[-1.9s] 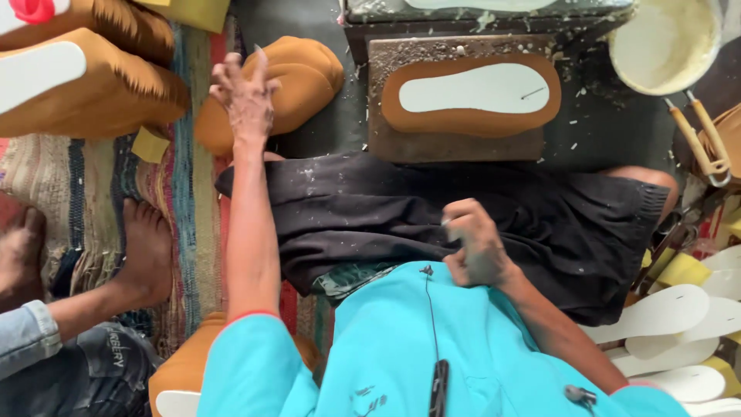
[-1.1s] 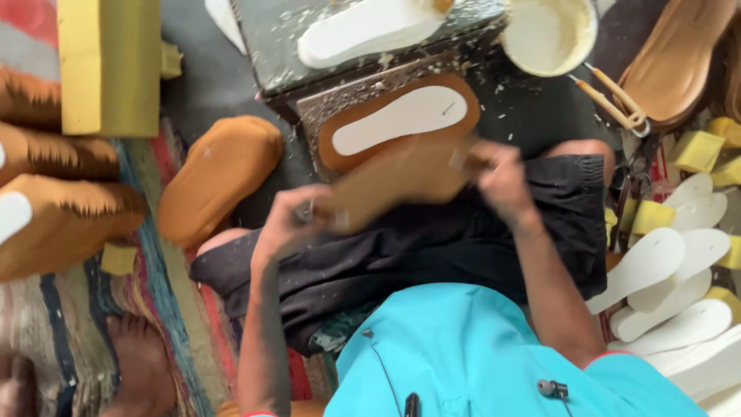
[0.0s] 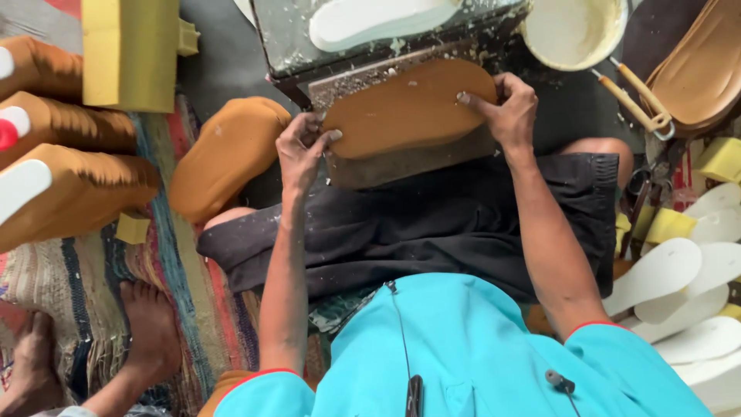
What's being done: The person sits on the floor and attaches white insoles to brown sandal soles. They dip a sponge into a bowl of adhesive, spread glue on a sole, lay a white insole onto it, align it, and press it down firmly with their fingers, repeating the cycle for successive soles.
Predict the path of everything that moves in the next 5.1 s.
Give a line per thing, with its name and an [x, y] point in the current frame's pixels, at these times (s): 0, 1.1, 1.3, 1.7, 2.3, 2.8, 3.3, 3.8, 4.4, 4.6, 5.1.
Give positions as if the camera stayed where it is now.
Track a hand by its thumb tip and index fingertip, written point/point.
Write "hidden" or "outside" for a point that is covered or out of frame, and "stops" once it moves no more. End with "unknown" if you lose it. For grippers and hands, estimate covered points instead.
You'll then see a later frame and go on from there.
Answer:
brown sandal sole: [408, 108] [430, 130] stops
yellow glue sponge: hidden [578, 16] outside outside outside [376, 47] outside outside outside stops
white insole: [382, 16] [399, 3] [393, 3] [394, 4] [371, 25] [371, 25] outside [312, 9] [391, 160] [435, 103] [420, 111]
left hand: [335, 130]/[324, 121] [329, 51]/[324, 35] [330, 53]/[325, 37] [319, 56]/[324, 52] outside outside [320, 52]/[325, 31] [228, 52]/[225, 35] [321, 176]/[315, 168] [356, 135]/[337, 115] [354, 128]/[332, 109]
right hand: [461, 92]/[483, 89] [568, 34]/[588, 4] [532, 6]/outside outside outside [377, 83]/[374, 41] [484, 20]/outside [430, 1]/outside [459, 140]/[465, 112] [496, 98]/[515, 75] [475, 100]/[495, 88]

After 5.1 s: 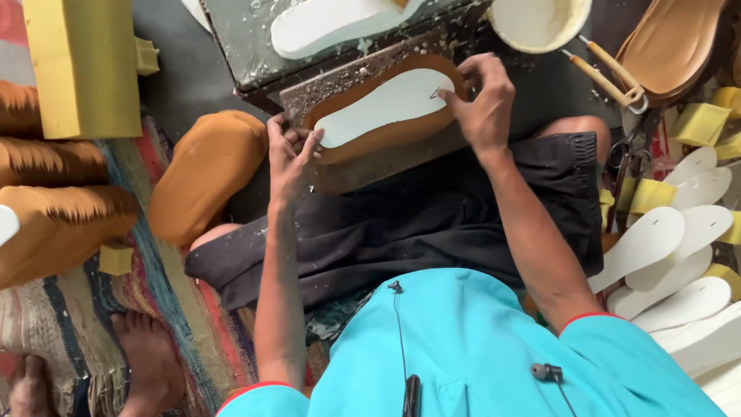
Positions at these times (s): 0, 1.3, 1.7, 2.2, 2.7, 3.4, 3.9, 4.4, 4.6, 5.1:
brown sandal sole: [206, 176] [206, 176] [208, 174] [214, 179] [354, 222] [379, 101] [383, 107] [371, 95] stops
left hand: [318, 131]/[293, 113] [336, 135]/[340, 92] [204, 142]/[191, 133] [197, 155]/[189, 150] [334, 218]/[333, 174] [309, 131]/[297, 120] [294, 146]/[279, 139] [248, 176]/[251, 171] [249, 175]/[252, 170] [253, 169]/[253, 163]
right hand: [440, 89]/[459, 75] [423, 131]/[409, 106] [418, 172]/[421, 166] [408, 188]/[413, 177] [418, 192]/[404, 177] [430, 82]/[447, 70] [447, 94]/[469, 86] [464, 118]/[468, 121] [450, 131]/[453, 135] [461, 116]/[471, 112]

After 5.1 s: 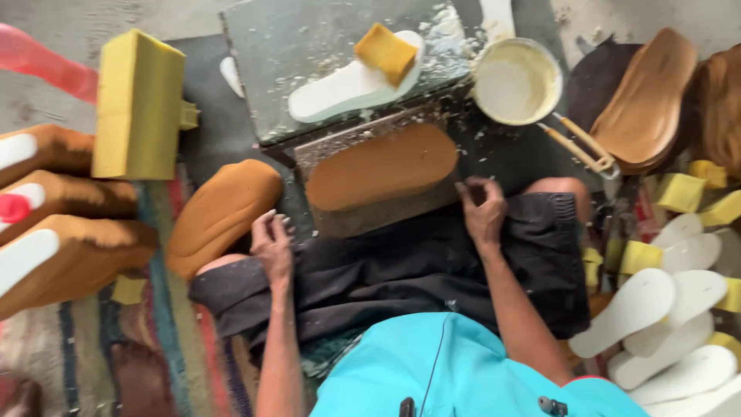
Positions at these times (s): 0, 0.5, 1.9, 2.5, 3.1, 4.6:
yellow glue sponge: [386, 53] [386, 53] [501, 74] [334, 45] [440, 6] [459, 36]
white insole: [351, 87] [351, 87] [366, 63] [352, 56] [365, 62] [369, 69]
left hand: [271, 221]/[272, 217] [312, 218]/[300, 199] [302, 109]/[310, 99] [295, 104]/[305, 92] [321, 84]/[317, 80] [298, 99]/[298, 86]
right hand: [456, 189]/[466, 186] [450, 194]/[466, 178] [503, 87]/[509, 74] [355, 56]/[346, 40] [431, 37]/[429, 12] [452, 62]/[466, 35]

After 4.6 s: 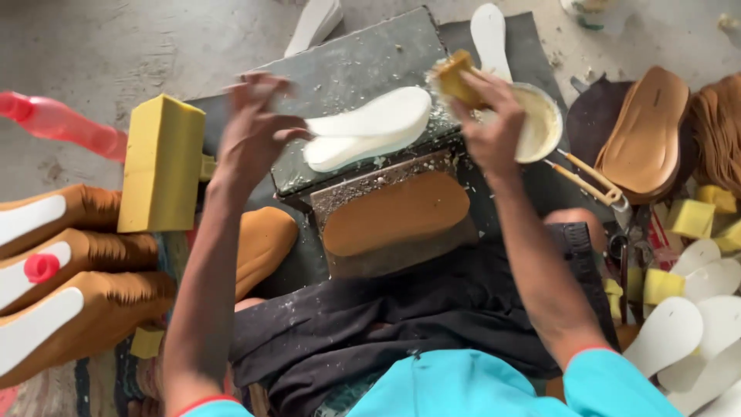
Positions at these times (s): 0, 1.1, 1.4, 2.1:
yellow glue sponge: [456, 79] [395, 92] stops
white insole: [370, 117] [306, 147] [298, 122] [349, 213]
white insole: [359, 147] [292, 175] [313, 143] [316, 176]
left hand: [303, 146]/[302, 134] [273, 147]/[272, 145] [257, 140]/[256, 139] [264, 243]/[257, 231]
right hand: [451, 101]/[463, 76] [328, 203]/[306, 178] [329, 169]/[319, 134] [419, 180]/[425, 150]

